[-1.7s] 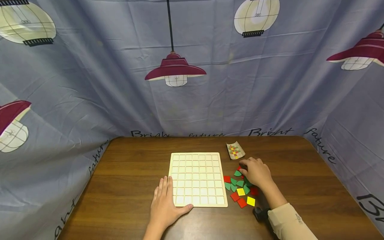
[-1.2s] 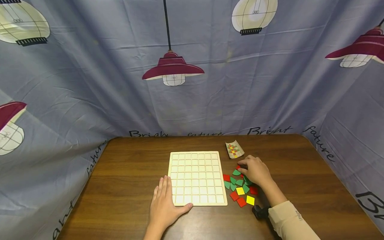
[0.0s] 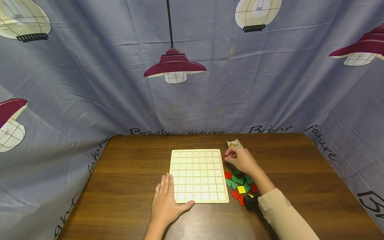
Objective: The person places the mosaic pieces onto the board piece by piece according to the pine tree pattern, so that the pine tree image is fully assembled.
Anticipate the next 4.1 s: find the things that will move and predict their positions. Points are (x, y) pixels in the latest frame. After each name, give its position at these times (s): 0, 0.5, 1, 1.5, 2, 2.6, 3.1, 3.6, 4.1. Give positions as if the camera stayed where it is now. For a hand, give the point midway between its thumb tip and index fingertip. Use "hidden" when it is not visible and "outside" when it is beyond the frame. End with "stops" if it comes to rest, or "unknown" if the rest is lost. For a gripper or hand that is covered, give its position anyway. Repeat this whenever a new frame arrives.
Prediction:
red triangle mosaic piece: (227, 157) (201, 153) (196, 153) stops
right hand: (229, 159) (204, 154) (199, 154) (199, 153) (199, 154) (199, 155) (201, 156) (214, 152) (238, 165)

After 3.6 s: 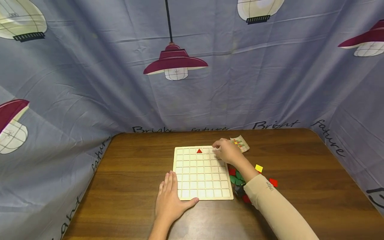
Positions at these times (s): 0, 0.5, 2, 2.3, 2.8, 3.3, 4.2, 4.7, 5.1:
green quarter-circle mosaic piece: (240, 169) (240, 169) (239, 162) (233, 159) (213, 154) (196, 154) (193, 157) stops
right hand: (217, 150) (242, 162) (240, 166) (235, 161) (216, 156) (200, 156) (197, 158) stops

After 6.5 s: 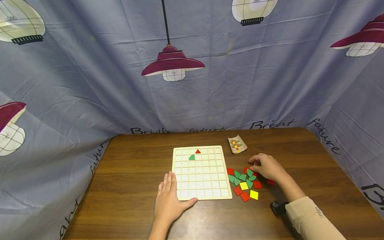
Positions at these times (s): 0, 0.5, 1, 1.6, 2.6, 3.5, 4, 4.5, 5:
red square mosaic piece: (247, 169) (247, 169) (247, 168) (248, 165) (225, 155) (199, 155) stops
right hand: (253, 166) (253, 164) (251, 167) (251, 167) (228, 157) (201, 156) (200, 158) (201, 158) (203, 160)

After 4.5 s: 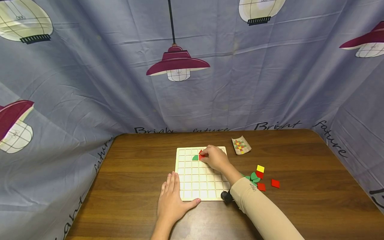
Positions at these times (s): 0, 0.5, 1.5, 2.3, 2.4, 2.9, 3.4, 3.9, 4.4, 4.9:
green quarter-circle mosaic piece: (254, 176) (254, 176) (254, 176) (249, 172) (249, 172) (249, 169) (241, 162) (218, 156) (208, 156) (208, 156)
right hand: (204, 159) (207, 160) (253, 174) (251, 173) (252, 174) (252, 173) (242, 164) (220, 157) (210, 158) (210, 160)

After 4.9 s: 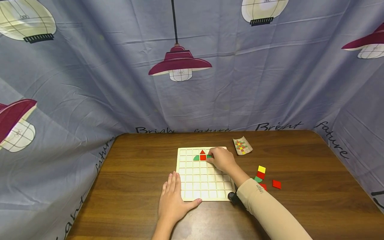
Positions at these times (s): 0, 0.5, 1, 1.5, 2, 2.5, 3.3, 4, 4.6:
green quarter-circle mosaic piece: (259, 179) (259, 179) (259, 179) (259, 179) (259, 179) (259, 179) (259, 179) (255, 173) (231, 163)
right hand: (211, 160) (211, 160) (211, 160) (212, 161) (225, 158) (250, 167) (261, 181) (255, 175) (234, 164)

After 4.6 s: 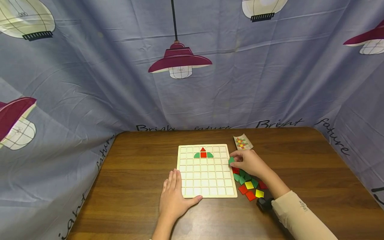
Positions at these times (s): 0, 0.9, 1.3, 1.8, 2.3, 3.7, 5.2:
green quarter-circle mosaic piece: (232, 161) (192, 160) stops
right hand: (234, 162) (194, 162) (193, 164) (193, 164) (193, 164) (196, 164) (278, 181)

